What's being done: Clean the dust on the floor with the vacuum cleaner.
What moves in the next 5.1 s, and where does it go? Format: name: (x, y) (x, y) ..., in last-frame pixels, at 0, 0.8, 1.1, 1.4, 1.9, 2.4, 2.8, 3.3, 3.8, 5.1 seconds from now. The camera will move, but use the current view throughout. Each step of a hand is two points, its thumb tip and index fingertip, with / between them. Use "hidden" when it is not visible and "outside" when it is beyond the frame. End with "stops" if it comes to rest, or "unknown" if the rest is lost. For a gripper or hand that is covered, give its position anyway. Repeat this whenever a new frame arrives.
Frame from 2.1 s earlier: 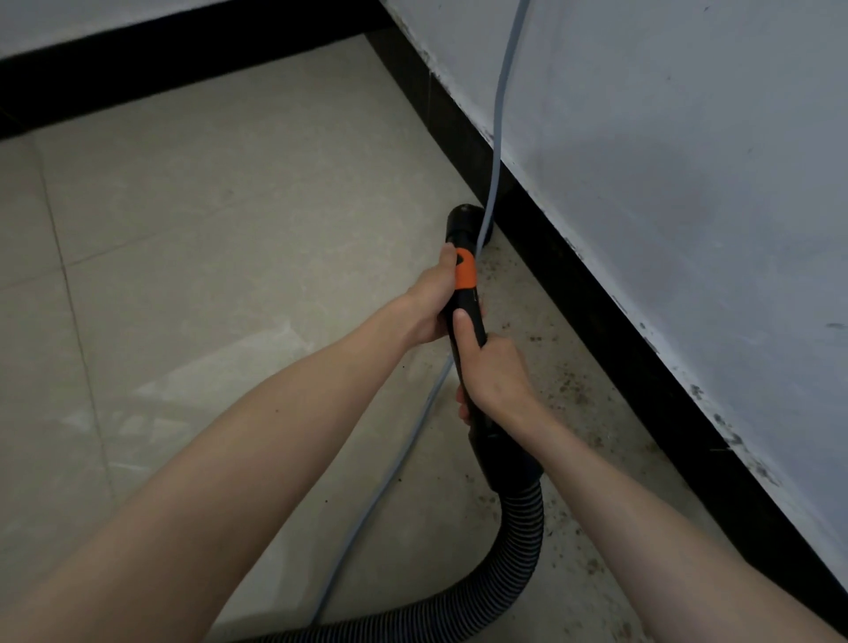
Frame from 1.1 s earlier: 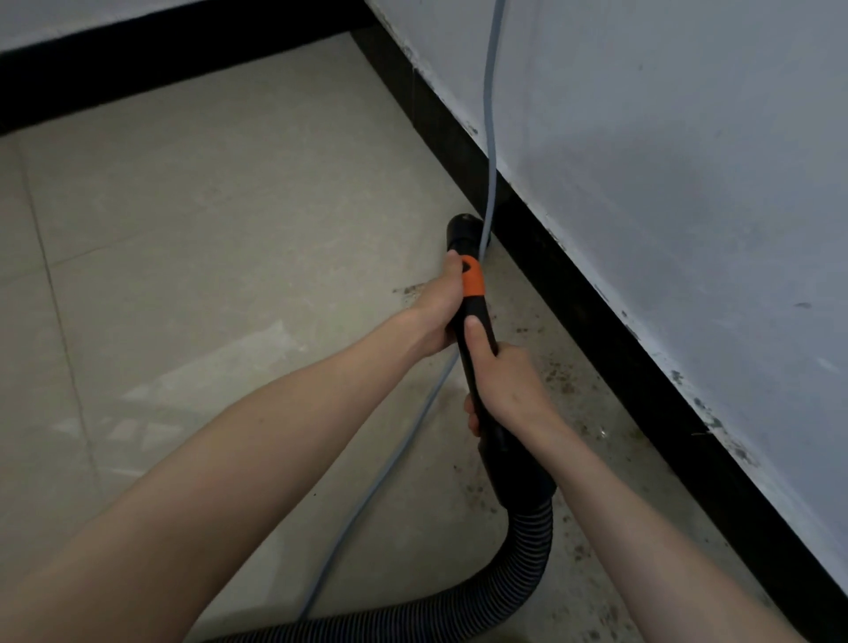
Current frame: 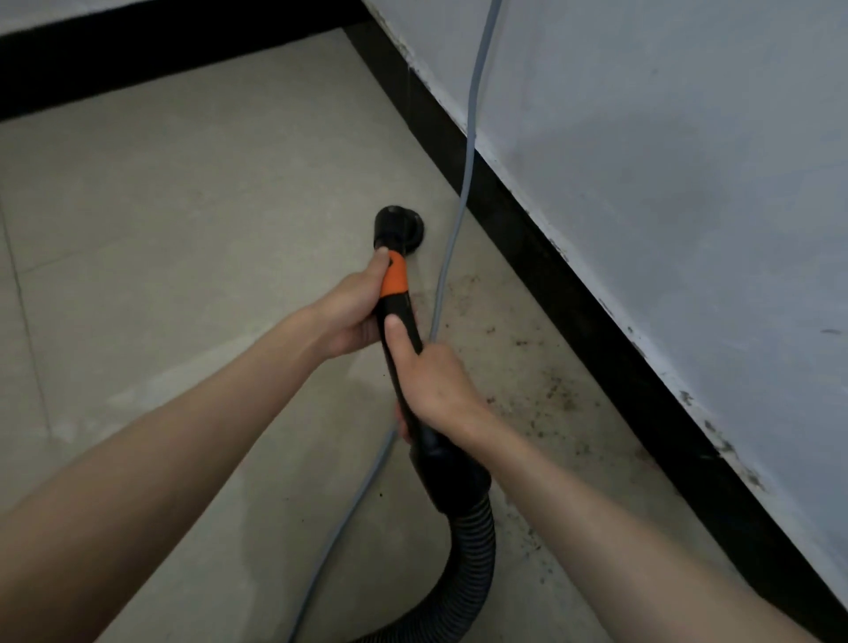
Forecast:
black vacuum hose with orange-banded handle: (396, 306) (396, 399) (443, 364) (482, 344) (396, 395) (115, 233) hidden hidden hidden outside
left hand: (389, 250)/(407, 289) (371, 329)/(403, 376) (424, 298)/(449, 343) (470, 283)/(488, 330) (375, 326)/(404, 374) (47, 123)/(142, 194) unknown
right hand: (384, 317)/(386, 383) (385, 418)/(387, 476) (429, 378)/(426, 437) (466, 356)/(459, 415) (380, 414)/(386, 477) (67, 247)/(130, 358) unknown

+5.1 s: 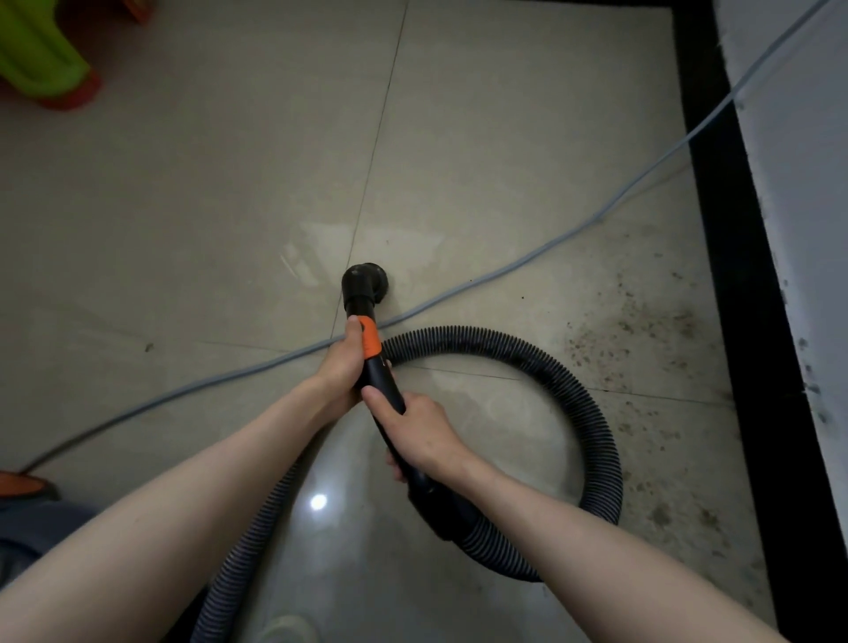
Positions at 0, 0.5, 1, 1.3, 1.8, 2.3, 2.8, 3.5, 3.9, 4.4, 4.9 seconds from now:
black vacuum hose with orange-banded handle: (376, 370) (388, 321) (445, 345) (447, 378) (458, 352) (548, 259) (823, 88) (780, 154) (797, 150) (747, 86) (664, 200)
left hand: (358, 315)/(380, 347) (371, 270)/(393, 307) (445, 289)/(452, 328) (461, 302)/(465, 337) (484, 272)/(495, 299) (475, 166)/(512, 169) (661, 479)/(685, 419) (522, 362)/(522, 310) (621, 393)/(636, 339) (561, 344)/(544, 312) (494, 351)/(475, 327)
right hand: (362, 387)/(381, 421) (374, 335)/(387, 371) (437, 357)/(435, 402) (542, 361)/(538, 380) (559, 406)/(553, 410) (524, 326)/(547, 328) (755, 151)/(746, 176) (719, 218)/(757, 213) (734, 193)/(756, 203) (726, 112)/(700, 150) (613, 196)/(616, 205)

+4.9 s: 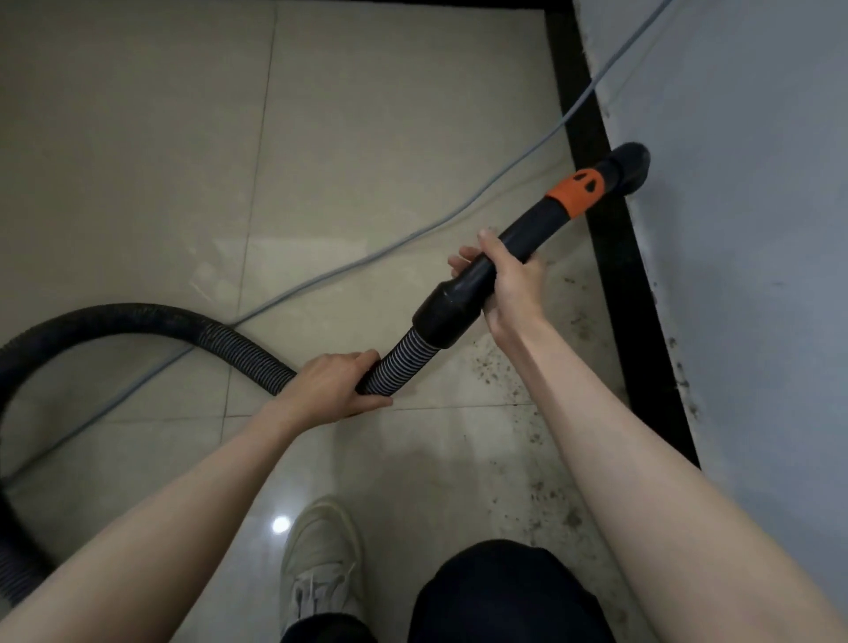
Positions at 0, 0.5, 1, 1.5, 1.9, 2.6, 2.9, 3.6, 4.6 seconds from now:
black vacuum hose with orange-banded handle: (530, 231) (406, 265) (366, 327) (295, 372) (283, 401) (229, 479) (279, 520) (437, 359) (493, 298)
left hand: (394, 394)/(374, 369) (323, 458)/(320, 423) (281, 492)/(277, 477) (296, 311)/(310, 330) (302, 340)/(307, 367) (242, 403)/(256, 411) (304, 434)/(305, 430) (472, 276)/(470, 303) (556, 186)/(553, 203)
right hand: (480, 233)/(488, 238) (368, 278)/(379, 281) (337, 343)/(351, 350) (270, 391)/(276, 400) (263, 429)/(256, 443) (253, 361)/(260, 372) (318, 396)/(316, 412) (471, 357)/(459, 367) (475, 340)/(463, 326)

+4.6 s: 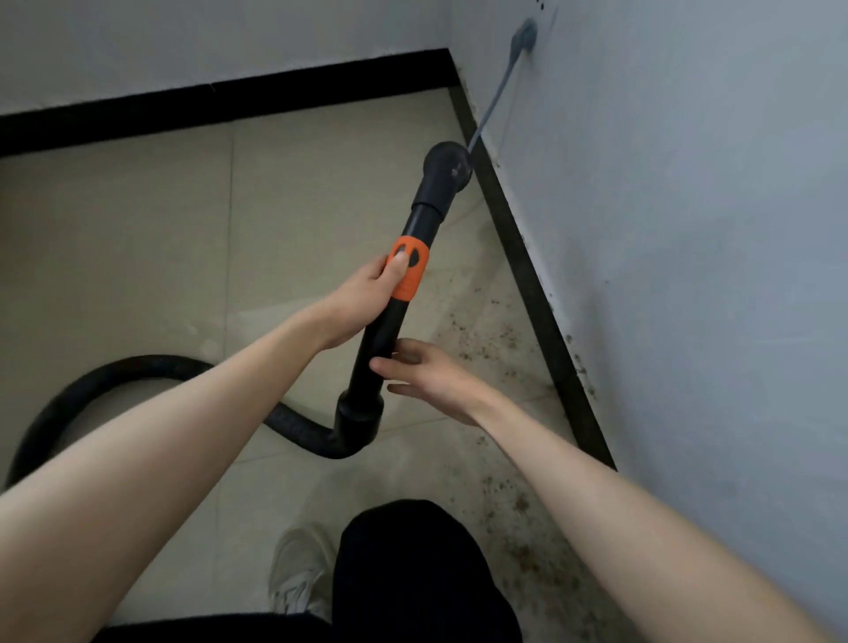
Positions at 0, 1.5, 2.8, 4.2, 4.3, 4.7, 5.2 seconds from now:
black vacuum hose with orange-banded handle: (383, 331) (484, 327) (382, 351) (465, 344) (473, 343) (482, 343) (427, 364)
left hand: (405, 248)/(417, 256) (484, 285)/(491, 309) (352, 316)/(359, 332) (457, 303)/(469, 329) (467, 303)/(479, 330) (478, 303)/(487, 331) (415, 321)/(428, 345)
right hand: (371, 364)/(371, 355) (471, 329)/(469, 353) (374, 353)/(382, 379) (451, 351)/(456, 375) (457, 350)/(462, 374) (467, 350)/(469, 373) (417, 371)/(423, 401)

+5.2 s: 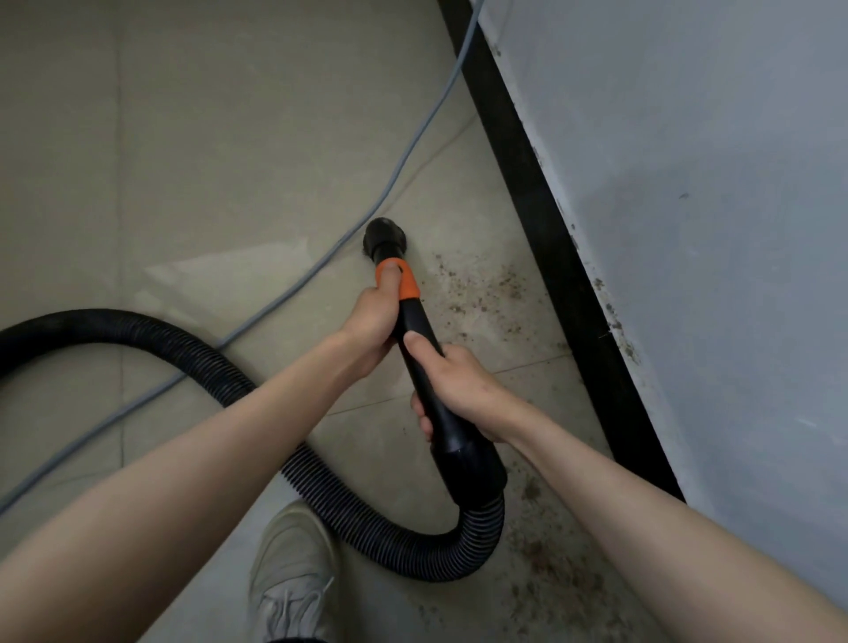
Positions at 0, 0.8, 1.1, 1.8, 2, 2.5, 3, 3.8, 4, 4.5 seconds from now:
black vacuum hose with orange-banded handle: (415, 321) (451, 336) (494, 339) (493, 348) (512, 354) (528, 404) (519, 503) (423, 388) (401, 390) (404, 420)
left hand: (394, 261)/(414, 295) (436, 274)/(453, 311) (477, 279)/(495, 315) (486, 291)/(498, 326) (502, 286)/(515, 328) (540, 317)/(547, 366) (582, 422)/(580, 447) (420, 287)/(432, 329) (375, 291)/(392, 325) (357, 333)/(372, 352)
right hand: (402, 331)/(410, 374) (438, 348)/(442, 384) (479, 351)/(484, 384) (473, 363)/(477, 402) (490, 372)/(493, 408) (497, 423)/(499, 472) (583, 382)/(579, 408) (426, 430)/(410, 452) (386, 442)/(407, 453) (402, 471)/(421, 501)

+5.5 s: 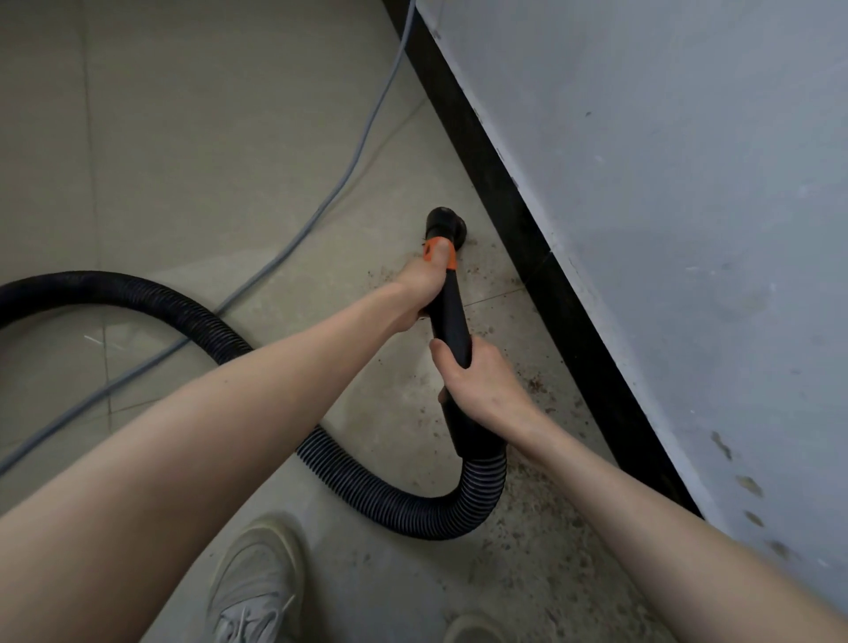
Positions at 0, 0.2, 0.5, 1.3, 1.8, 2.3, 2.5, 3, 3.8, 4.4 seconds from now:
black vacuum hose with orange-banded handle: (448, 309) (475, 316) (477, 290) (436, 277) (394, 342) (478, 343) (497, 348) (492, 358) (382, 372) (461, 392)
left hand: (444, 241)/(450, 276) (474, 247)/(479, 282) (474, 231)/(475, 261) (430, 213)/(430, 239) (386, 271)/(398, 294) (481, 279)/(488, 315) (498, 285)/(506, 320) (501, 297)/(504, 332) (355, 307)/(373, 337) (451, 322)/(467, 354)
right hand: (428, 335)/(442, 359) (455, 342)/(467, 365) (460, 314)/(476, 336) (421, 306)/(434, 330) (386, 372)/(398, 398) (464, 353)/(461, 391) (480, 357)/(478, 397) (476, 369)/(471, 411) (371, 387)/(394, 427) (448, 407)/(457, 450)

